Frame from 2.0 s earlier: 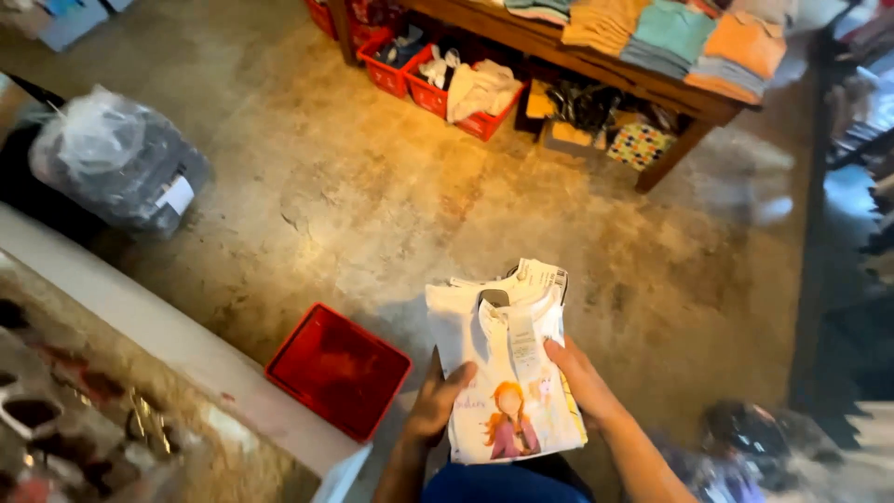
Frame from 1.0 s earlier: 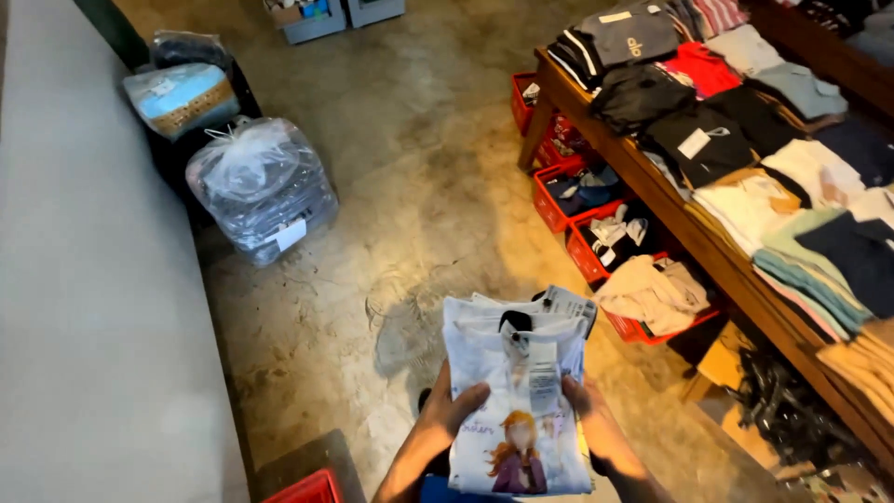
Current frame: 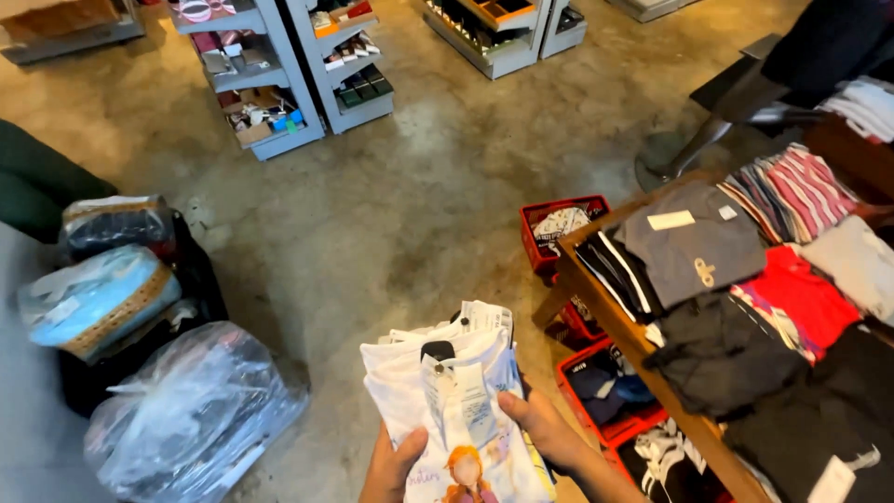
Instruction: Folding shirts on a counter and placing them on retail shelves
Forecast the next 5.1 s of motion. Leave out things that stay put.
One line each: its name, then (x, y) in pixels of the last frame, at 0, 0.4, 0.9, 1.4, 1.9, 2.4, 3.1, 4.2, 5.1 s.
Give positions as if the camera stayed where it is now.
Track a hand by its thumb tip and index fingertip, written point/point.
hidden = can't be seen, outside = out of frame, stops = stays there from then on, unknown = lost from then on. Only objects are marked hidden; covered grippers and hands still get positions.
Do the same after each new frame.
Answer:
stack of white cartoon-print shirts: (458, 419) (446, 205) (503, 84) outside outside outside outside outside outside
left hand: (424, 431)/(420, 379) (421, 196)/(421, 189) (487, 60)/(483, 67) outside outside outside outside outside outside
right hand: (501, 397)/(477, 387) (483, 192)/(479, 200) (533, 81)/(533, 94) outside outside outside outside outside outside

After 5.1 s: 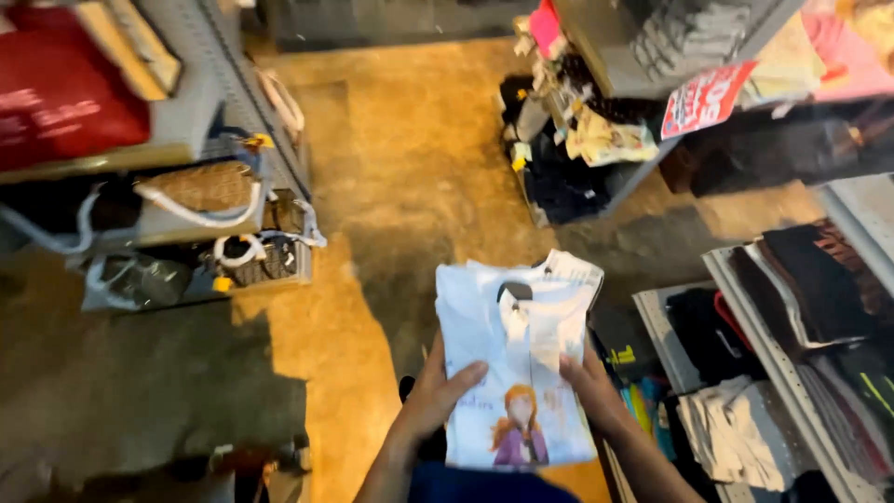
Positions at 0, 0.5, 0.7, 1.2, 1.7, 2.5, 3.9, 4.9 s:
stack of white cartoon-print shirts: (518, 366) (488, 168) (493, 122) (500, 8) outside outside outside outside
left hand: (481, 371)/(462, 325) (460, 121)/(465, 120) (471, 76)/(475, 83) outside/(495, 7) outside outside outside outside
right hand: (563, 365)/(557, 331) (527, 181)/(530, 184) (526, 140)/(525, 144) outside/(535, 19) outside outside outside/(635, 5) (617, 13)/outside

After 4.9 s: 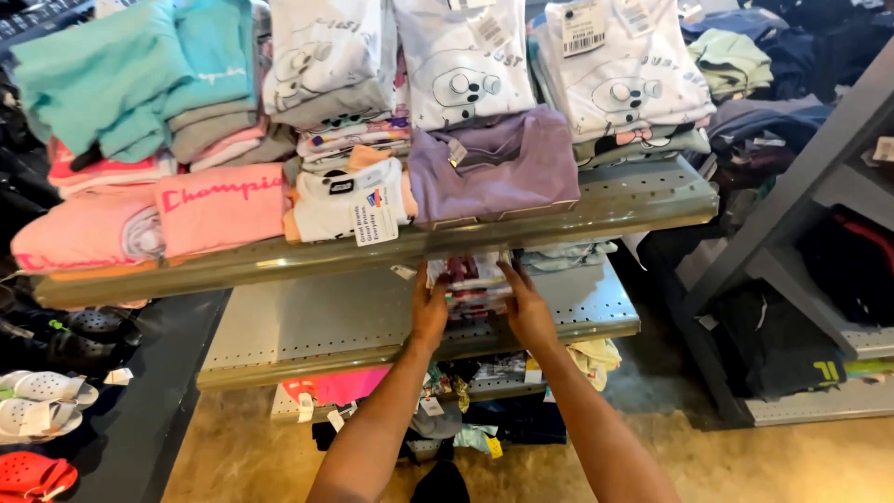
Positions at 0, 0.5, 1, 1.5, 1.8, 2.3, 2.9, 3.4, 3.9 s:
stack of white cartoon-print shirts: (469, 281) (473, 289) (486, 298) (486, 298) hidden hidden hidden hidden hidden
left hand: (443, 273)/(425, 256) (482, 302)/(469, 289) (486, 339)/(437, 301) outside outside outside unknown
right hand: (510, 298)/(497, 263) (512, 293)/(513, 265) (547, 346)/(558, 296) outside outside outside outside unknown

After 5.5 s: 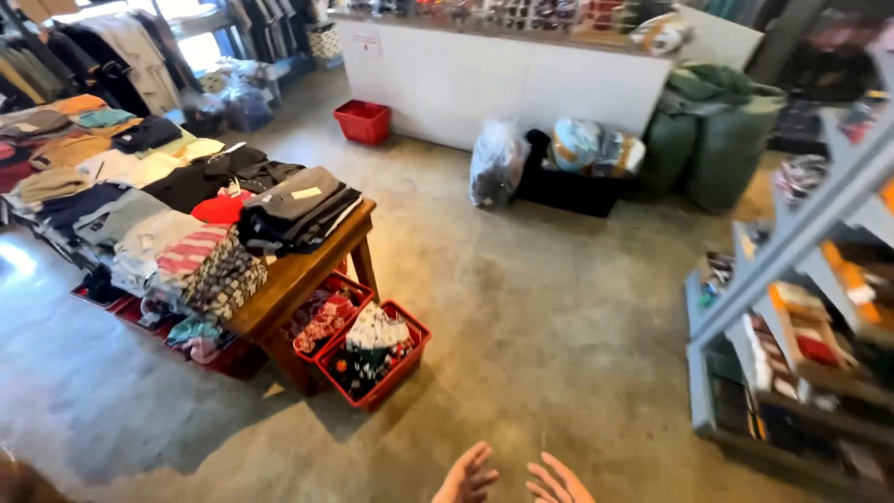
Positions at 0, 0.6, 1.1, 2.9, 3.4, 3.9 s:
left hand: (470, 463)/(483, 447) (450, 185)/(437, 170) (438, 119)/(425, 115) unknown

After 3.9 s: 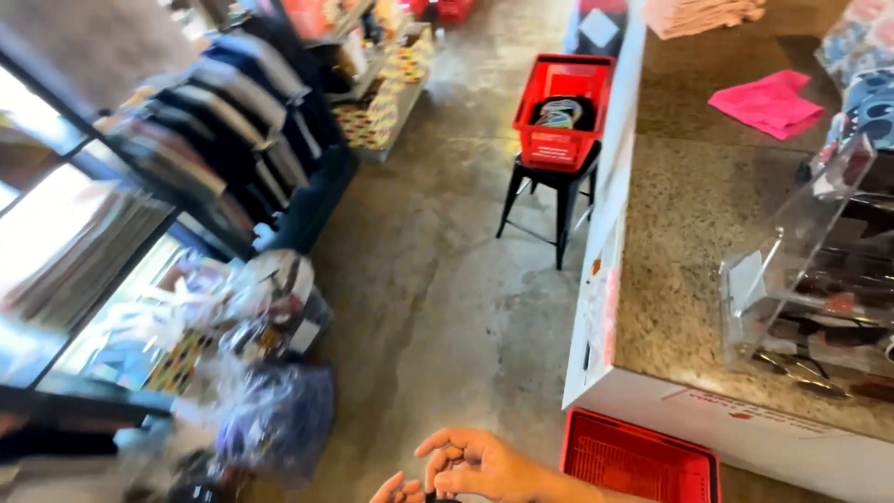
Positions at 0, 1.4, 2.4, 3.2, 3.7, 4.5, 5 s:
stack of peach star-print shirts: (703, 14) (703, 14) outside (682, 40) (626, 86) (502, 190) (416, 296)
right hand: (439, 481)/(419, 457) (659, 53)/(659, 61) outside/(714, 7) (717, 12)/(710, 38) (662, 35)/(654, 60) (486, 165)/(503, 192) (386, 302)/(409, 312)

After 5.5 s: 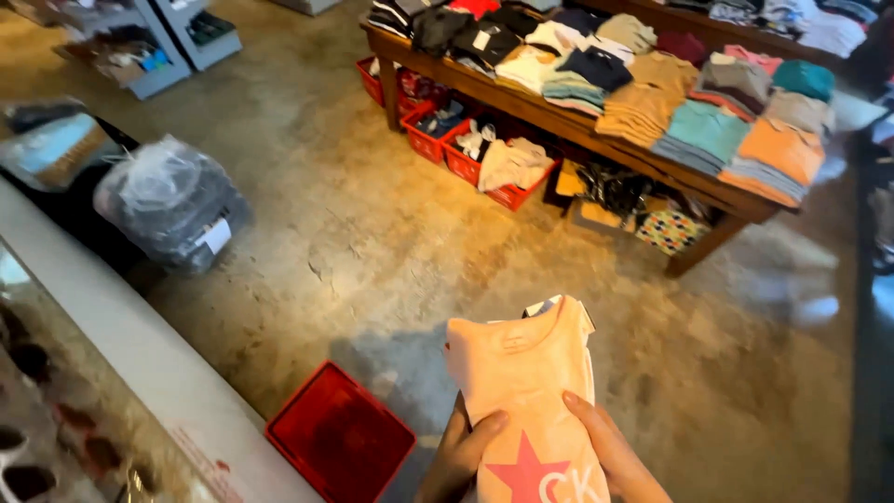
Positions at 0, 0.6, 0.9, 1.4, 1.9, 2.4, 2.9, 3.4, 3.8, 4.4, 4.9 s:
stack of peach star-print shirts: (528, 412) (451, 155) (389, 95) outside outside outside outside outside outside outside outside
left hand: (502, 413)/(489, 373) (431, 143)/(417, 139) (377, 78)/(357, 87) outside outside outside outside outside outside outside outside
right hand: (564, 392)/(535, 405) (473, 139)/(467, 155) (405, 83)/(399, 103) outside/(347, 9) outside outside outside outside outside outside outside

